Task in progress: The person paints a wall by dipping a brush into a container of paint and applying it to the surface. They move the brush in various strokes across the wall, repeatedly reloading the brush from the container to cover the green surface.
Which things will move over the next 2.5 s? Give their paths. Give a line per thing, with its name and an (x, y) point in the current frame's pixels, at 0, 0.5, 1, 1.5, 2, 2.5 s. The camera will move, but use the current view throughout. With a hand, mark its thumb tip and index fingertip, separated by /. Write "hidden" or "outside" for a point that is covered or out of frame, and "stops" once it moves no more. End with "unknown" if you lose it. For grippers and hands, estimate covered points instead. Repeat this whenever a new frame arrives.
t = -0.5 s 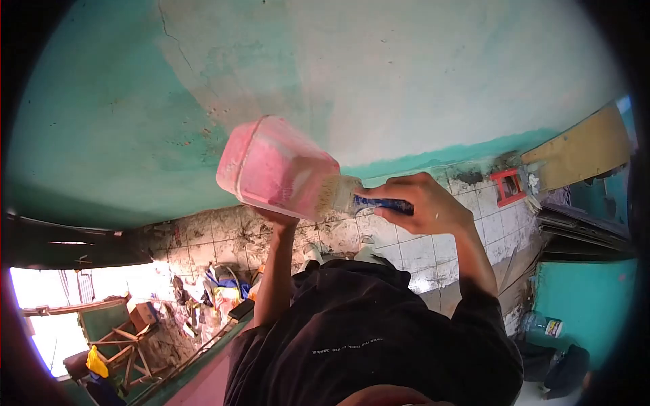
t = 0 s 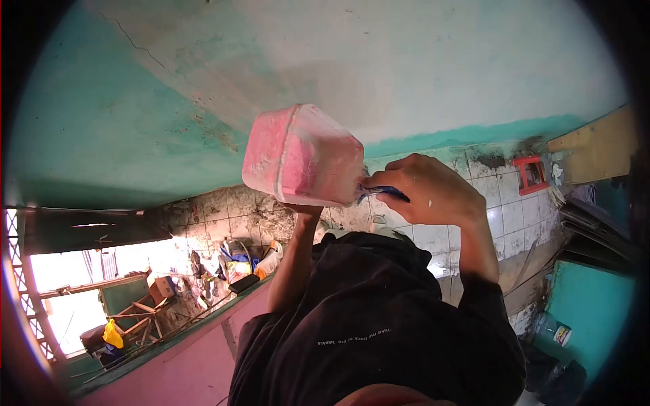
pink plastic paint container: (303, 155) (351, 157) (371, 151) (363, 161) (332, 145) (281, 157)
paintbrush with blue handle: (368, 190) (396, 185) (433, 167) (422, 184) (408, 165) (352, 68)
left hand: (279, 196)/(266, 168) (344, 200)/(317, 172) (372, 178)/(342, 155) (332, 179)/(344, 154) (301, 170)/(302, 139) (265, 183)/(257, 162)
right hand: (383, 197)/(366, 187) (412, 197)/(401, 192) (457, 187)/(442, 163) (440, 200)/(430, 194) (425, 182)/(420, 161) (369, 93)/(364, 71)

